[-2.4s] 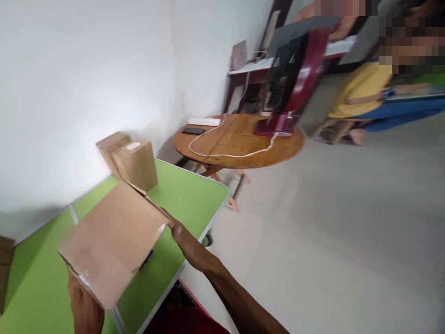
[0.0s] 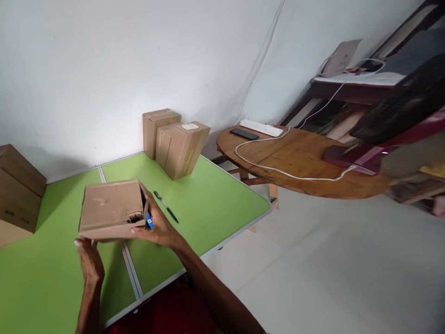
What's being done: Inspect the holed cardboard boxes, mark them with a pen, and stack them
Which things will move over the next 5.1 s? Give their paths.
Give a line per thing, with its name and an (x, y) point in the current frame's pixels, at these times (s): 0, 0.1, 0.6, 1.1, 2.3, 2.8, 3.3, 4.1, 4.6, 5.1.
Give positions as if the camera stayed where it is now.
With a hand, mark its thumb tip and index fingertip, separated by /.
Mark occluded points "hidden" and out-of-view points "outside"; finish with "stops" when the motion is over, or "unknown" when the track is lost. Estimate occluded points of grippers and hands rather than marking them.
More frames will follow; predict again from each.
taped cardboard box with torn corner hole: (113, 211) (113, 219) (101, 228) (113, 266) (117, 256) (118, 258) (123, 264) (123, 261) stops
black and clear pen: (166, 207) (166, 207) (166, 207) (166, 207) (166, 207) (191, 187) (174, 241) (196, 189) (173, 201) (177, 206)
right hand: (126, 234)/(133, 185) (133, 233)/(123, 191) (130, 207)/(122, 189) (123, 228)/(107, 203) (162, 204)/(160, 194) (165, 196)/(166, 203) (130, 226)/(128, 223) (157, 194)/(157, 196) (176, 211)/(176, 208) (155, 234)/(161, 225)

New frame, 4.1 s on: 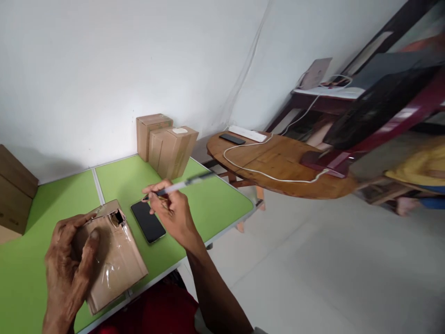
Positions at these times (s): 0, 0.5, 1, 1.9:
taped cardboard box with torn corner hole: (113, 257) (109, 257) (111, 257) (98, 272)
black and clear pen: (177, 186) (163, 202) (167, 206) (167, 206)
smartphone in clear case: (148, 221) (148, 221) (149, 220) (139, 263)
right hand: (148, 194)/(148, 196) (167, 212)/(168, 209) (147, 235)/(153, 226) (155, 260)/(123, 233)

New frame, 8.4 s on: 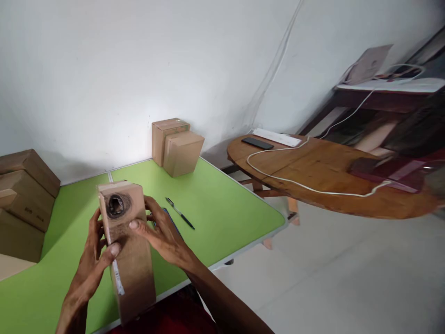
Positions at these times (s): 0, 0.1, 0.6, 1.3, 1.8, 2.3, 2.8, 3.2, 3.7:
long cardboard box with round hole: (129, 249) (134, 255) (122, 256) (131, 259) (126, 268) (128, 274) (126, 274) (121, 271) (109, 269)
black and clear pen: (180, 213) (180, 213) (180, 213) (180, 213) (183, 207) (152, 230) (164, 223) (194, 177) (184, 207)
left hand: (115, 239)/(104, 208) (116, 243)/(107, 212) (103, 221)/(97, 204) (116, 230)/(87, 204) (108, 245)/(84, 211) (112, 249)/(86, 212) (111, 248)/(85, 212) (105, 247)/(82, 213) (91, 244)/(75, 218)
right hand: (124, 222)/(127, 205) (122, 217)/(125, 202) (104, 231)/(118, 201) (127, 227)/(126, 210) (180, 209)/(183, 212) (123, 238)/(120, 235) (130, 233)/(138, 234) (162, 177)/(157, 181) (185, 215)/(185, 213)

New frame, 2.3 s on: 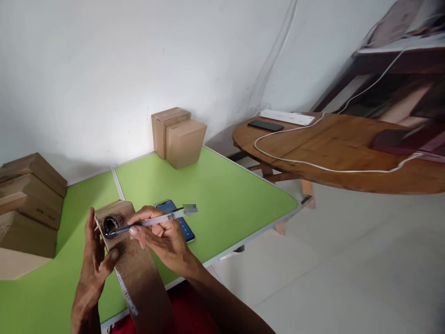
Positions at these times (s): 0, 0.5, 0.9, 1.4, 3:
long cardboard box with round hole: (136, 264) (134, 265) (129, 262) (118, 261) (96, 262)
black and clear pen: (153, 221) (164, 213) (193, 166) (188, 198) (188, 204)
smartphone in clear case: (176, 222) (176, 222) (176, 222) (176, 222) (114, 257)
left hand: (118, 242)/(91, 209) (117, 241)/(91, 210) (112, 241)/(88, 211) (98, 239)/(82, 216) (93, 251)/(78, 222)
right hand: (126, 231)/(124, 228) (132, 225)/(141, 227) (161, 169)/(157, 174) (190, 206)/(190, 204) (118, 302)/(107, 254)

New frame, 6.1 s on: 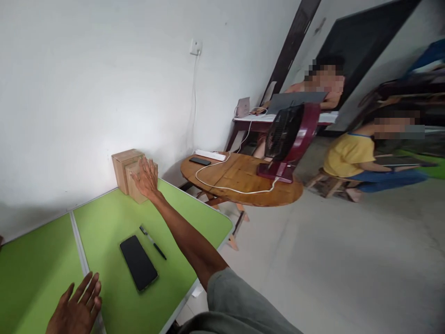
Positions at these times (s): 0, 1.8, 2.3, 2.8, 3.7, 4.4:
short cardboard box with dark corner hole: (140, 182) outside (45, 320) (74, 307) (80, 325) (84, 329)
right hand: (129, 173)/(136, 161) outside/(73, 283) unknown

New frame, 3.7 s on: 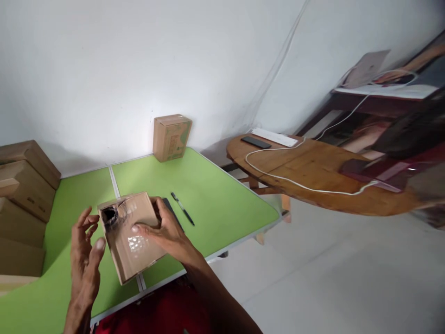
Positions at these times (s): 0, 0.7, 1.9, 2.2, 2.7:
black and clear pen: (183, 209) (183, 209) (160, 222) (166, 218) (197, 175)
left hand: (100, 238)/(92, 212) (119, 218)/(107, 201) (129, 233)/(107, 200) (133, 234)/(110, 200) (129, 236)/(104, 203)
right hand: (130, 230)/(140, 206) (116, 217)/(137, 196) (133, 231)/(127, 227) (137, 232)/(135, 231) (170, 173)/(165, 179)

